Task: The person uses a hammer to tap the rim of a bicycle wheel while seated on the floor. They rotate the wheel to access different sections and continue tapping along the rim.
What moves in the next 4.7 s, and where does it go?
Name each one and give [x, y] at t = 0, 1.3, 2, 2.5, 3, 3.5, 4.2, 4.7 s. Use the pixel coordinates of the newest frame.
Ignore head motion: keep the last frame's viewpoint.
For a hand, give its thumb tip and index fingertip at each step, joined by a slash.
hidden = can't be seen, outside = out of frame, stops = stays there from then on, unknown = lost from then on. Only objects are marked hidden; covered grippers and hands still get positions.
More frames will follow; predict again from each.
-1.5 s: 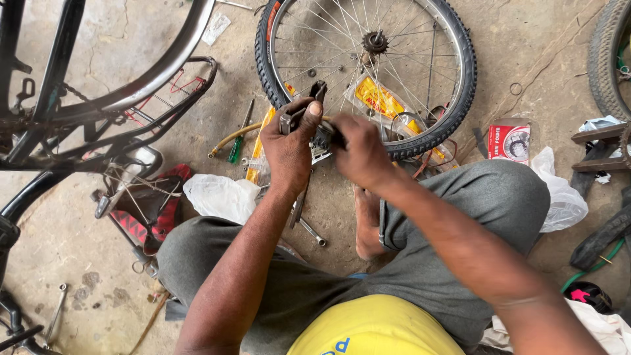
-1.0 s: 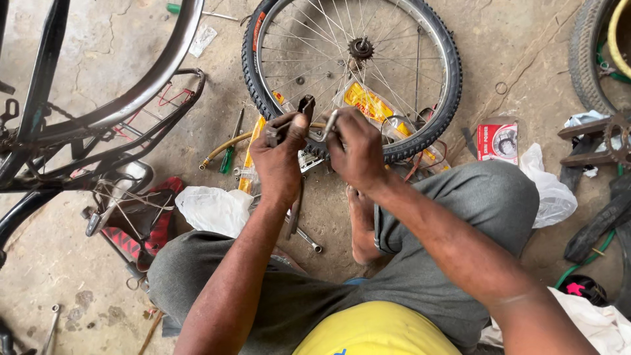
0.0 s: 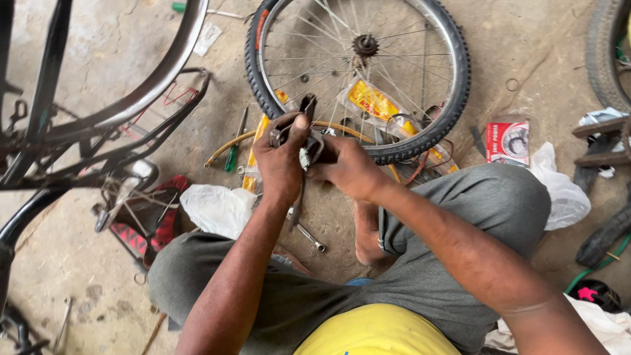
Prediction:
long-handled metal freewheel remover tool: [304, 143] [299, 140] [306, 145] [306, 143] [315, 104] [296, 75] [419, 62] [431, 66]
bicycle wheel with knobby black tire and orange label: [358, 51] [358, 51] [358, 51] [358, 51] [358, 51] [358, 51] [340, 52] [336, 91]
left hand: [302, 120]/[302, 116] [308, 127]/[306, 120] [300, 122]/[300, 122] [295, 121]/[299, 121] [302, 71]/[307, 78] [241, 20]/[275, 15] [313, 137]/[297, 114] [384, 188]/[370, 180]
right hand: [306, 169]/[308, 159] [320, 149]/[322, 149] [331, 110]/[349, 95] [309, 160]/[311, 131] [372, 79]/[343, 92] [331, 64]/[332, 45] [407, 100]/[410, 101] [426, 114]/[426, 113]

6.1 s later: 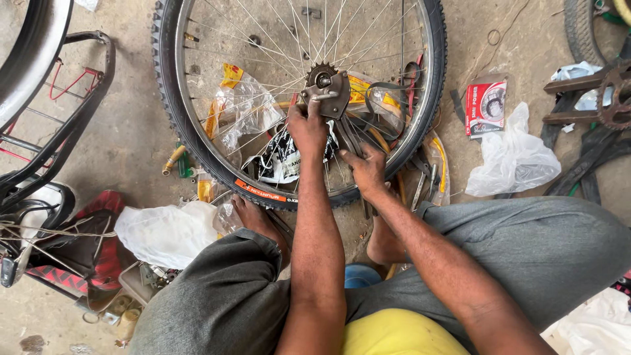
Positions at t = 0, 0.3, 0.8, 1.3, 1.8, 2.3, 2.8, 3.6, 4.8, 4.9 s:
long-handled metal freewheel remover tool: [340, 118] [337, 115] [334, 127] [334, 112] [339, 114] [341, 105] [334, 111] [341, 112] stops
left hand: [313, 96]/[312, 106] [319, 102]/[323, 116] [319, 104]/[325, 112] [322, 107]/[327, 112] [329, 110]/[330, 116] [322, 108]/[325, 113] [320, 109]/[320, 113] stops
right hand: [344, 152]/[347, 154] [349, 134]/[354, 148] [325, 78]/[326, 71] [314, 100]/[324, 107] [379, 62]/[377, 68] [352, 121]/[366, 127] [334, 100]/[330, 70] [323, 90]/[327, 82] [339, 72]/[350, 60] [340, 95]/[339, 63]

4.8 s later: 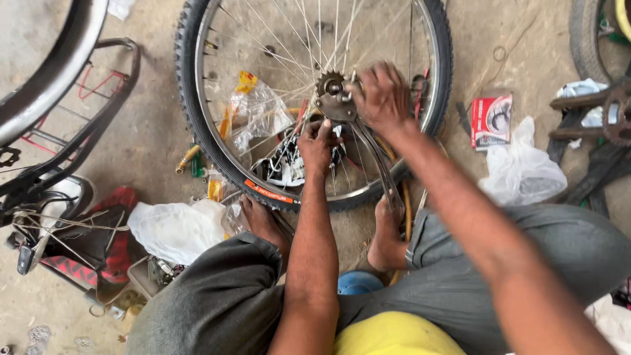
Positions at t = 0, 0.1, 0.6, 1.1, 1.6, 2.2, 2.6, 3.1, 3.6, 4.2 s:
long-handled metal freewheel remover tool: [353, 122] [352, 127] [350, 122] [349, 128] [365, 116] [405, 84] [400, 62] [346, 8] [357, 12] [378, 31]
bicycle wheel with knobby black tire and orange label: [314, 76] [314, 76] [314, 76] [314, 76] [326, 74] [325, 39] outside outside outside outside
left hand: [326, 126]/[327, 129] [326, 123]/[327, 127] [327, 128]/[326, 129] [330, 127]/[329, 129] [221, 136]/[206, 142] [196, 126]/[185, 117] [448, 139]/[374, 135] [365, 39]/[299, 26] [376, 82]/[328, 45] [423, 119]/[379, 70]
right hand: [349, 91]/[359, 81] [349, 112]/[349, 83] [337, 116]/[351, 121] [349, 127]/[353, 111] [346, 111]/[360, 89] [377, 107]/[378, 98] [355, 79]/[354, 80] [332, 99]/[337, 95] [346, 90]/[354, 96] [352, 90]/[357, 98]

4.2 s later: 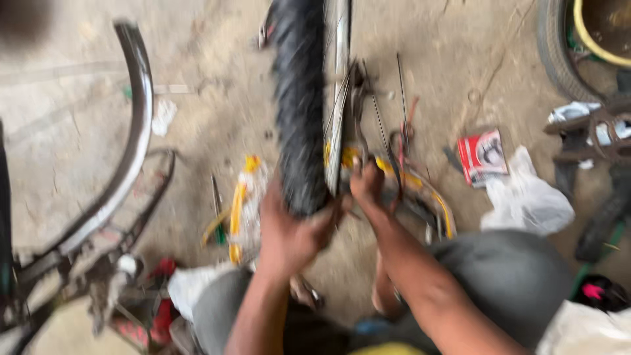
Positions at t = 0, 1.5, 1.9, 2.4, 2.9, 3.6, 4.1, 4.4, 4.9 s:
long-handled metal freewheel remover tool: [356, 118] [319, 147] stops
bicycle wheel with knobby black tire and orange label: [315, 87] [283, 126] [271, 159] [263, 140] [270, 133] [283, 142] [284, 134] [284, 123] [285, 122]
hammer with wooden handle: hidden hidden [366, 200] [352, 197] [401, 154] [417, 108] [461, 83] [407, 122] [403, 129]
left hand: [343, 195]/[316, 167] [266, 119]/[243, 134] [240, 174]/[181, 169] [233, 169]/[161, 167] [244, 157]/[176, 152] [247, 159]/[163, 144] [233, 157]/[164, 163] [228, 147]/[154, 140] [228, 145]/[150, 137]
right hand: [356, 157]/[363, 162] [317, 216]/[317, 214] [335, 207]/[329, 189] [360, 215]/[365, 189] [394, 161]/[403, 138] [414, 101]/[410, 108] [455, 78]/[440, 93] [392, 149]/[401, 133] [393, 152]/[397, 138]

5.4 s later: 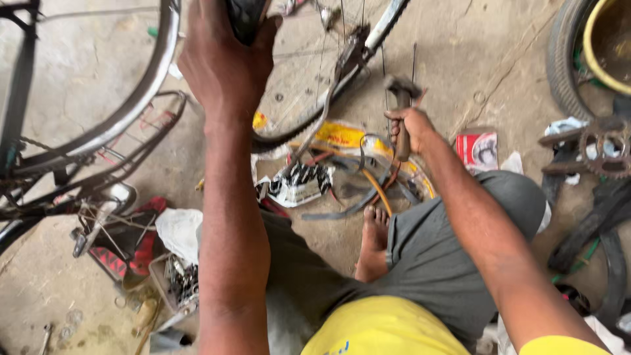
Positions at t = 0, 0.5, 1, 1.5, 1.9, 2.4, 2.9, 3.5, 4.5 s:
long-handled metal freewheel remover tool: [333, 87] [333, 87] [333, 87] [333, 87] [333, 87] [333, 87] [333, 87] [333, 87] [352, 46]
bicycle wheel with knobby black tire and orange label: [314, 25] [308, 24] [307, 12] [308, 23] [316, 23] [318, 26] [323, 30] [306, 22] [258, 28]
hammer with wooden handle: [403, 108] [374, 112] [371, 124] [331, 115] [335, 97] [312, 146] [326, 143] [385, 137] [389, 141]
left hand: [278, 24]/outside [283, 28]/outside [262, 111]/[227, 95] [258, 46]/[208, 17] [264, 42]/[215, 28] [276, 38]/[227, 41] [287, 24]/[240, 31] [237, 67]/[198, 70] [128, 103]/[126, 107]
right hand: [386, 117]/[389, 120] [366, 119]/[368, 120] [367, 135]/[375, 137] [353, 156]/[356, 116] [349, 136]/[346, 107] [327, 169]/[327, 138] [343, 167]/[343, 142] [384, 145]/[392, 137] outside/[398, 14]

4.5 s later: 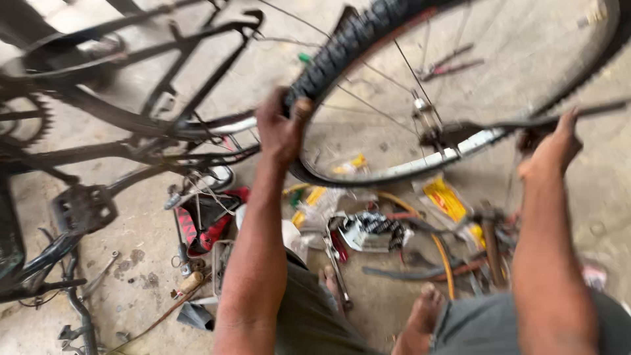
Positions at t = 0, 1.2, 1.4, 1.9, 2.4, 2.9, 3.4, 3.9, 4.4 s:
long-handled metal freewheel remover tool: [493, 127] [423, 156] [420, 146] [488, 102] [449, 127] [381, 145] [412, 126] [456, 118] [458, 107]
bicycle wheel with knobby black tire and orange label: [434, 84] [453, 95] [421, 86] [426, 89] [408, 90] [403, 91] [409, 91] [405, 100] [389, 94]
left hand: [307, 99]/[293, 98] [346, 62]/[322, 80] [317, 54]/[301, 72] [303, 81]/[296, 93] [282, 92]/[271, 106] [272, 99]/[271, 110] [269, 116]/[270, 112] [278, 145]/[270, 133] [266, 126]/[263, 129]
right hand: [572, 105]/[548, 117] [438, 193]/[437, 195] [395, 197]/[394, 195] [564, 77]/[552, 74] [441, 164]/[440, 162] [353, 193]/[344, 187] [381, 135]/[373, 139] [470, 104]/[470, 100] [492, 118]/[484, 114]

